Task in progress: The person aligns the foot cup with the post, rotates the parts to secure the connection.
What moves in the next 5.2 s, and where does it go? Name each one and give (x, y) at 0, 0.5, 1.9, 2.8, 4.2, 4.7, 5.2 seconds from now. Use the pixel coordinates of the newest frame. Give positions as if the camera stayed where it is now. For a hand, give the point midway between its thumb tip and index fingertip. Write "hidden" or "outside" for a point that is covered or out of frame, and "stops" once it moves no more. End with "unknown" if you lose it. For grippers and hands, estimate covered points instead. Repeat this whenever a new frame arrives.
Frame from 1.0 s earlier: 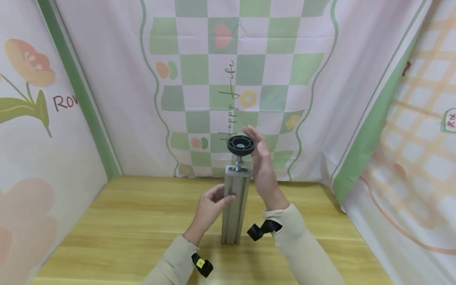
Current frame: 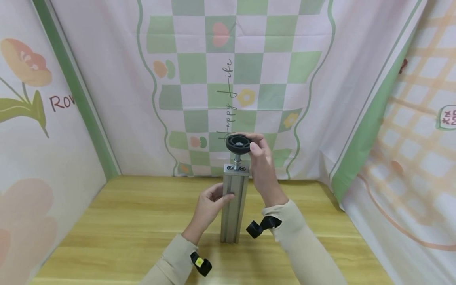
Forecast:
right hand: (258, 141) (253, 148) (251, 139) (250, 133) (254, 143) (256, 132) (252, 135)

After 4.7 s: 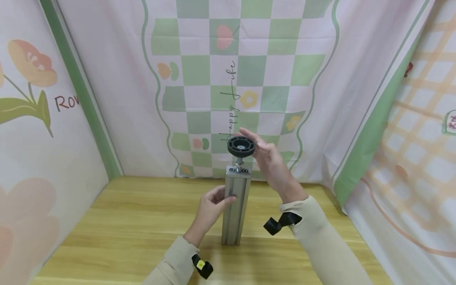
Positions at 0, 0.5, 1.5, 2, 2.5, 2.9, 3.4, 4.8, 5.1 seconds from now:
right hand: (259, 135) (255, 137) (257, 146) (255, 147) (259, 135) (257, 137) stops

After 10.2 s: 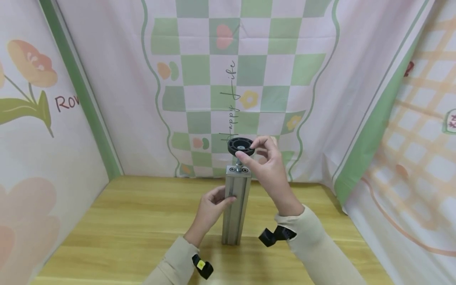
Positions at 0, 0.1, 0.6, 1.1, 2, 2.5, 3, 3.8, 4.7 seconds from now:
right hand: (254, 151) (255, 148) (259, 137) (259, 141) (255, 151) (259, 136) (257, 141) (255, 153) (263, 140)

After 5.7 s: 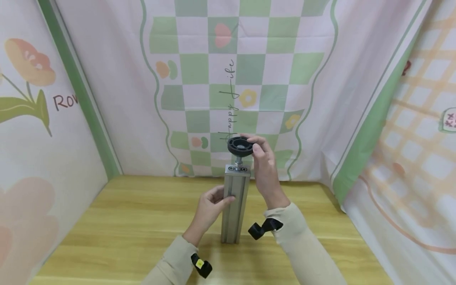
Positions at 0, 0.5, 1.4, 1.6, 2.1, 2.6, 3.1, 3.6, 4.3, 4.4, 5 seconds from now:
right hand: (260, 144) (256, 150) (261, 137) (258, 138) (258, 140) (255, 152) (260, 145) (257, 138) (259, 144) (258, 149) (254, 149)

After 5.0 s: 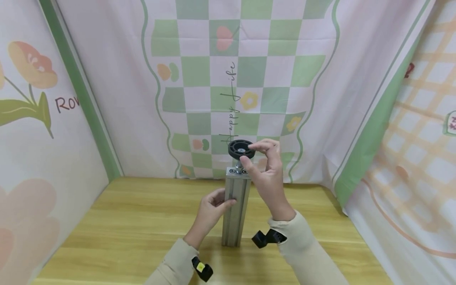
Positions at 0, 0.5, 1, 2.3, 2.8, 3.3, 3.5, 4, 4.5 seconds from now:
right hand: (256, 151) (257, 140) (260, 147) (259, 139) (256, 144) (253, 155) (251, 156) (260, 142) (258, 144)

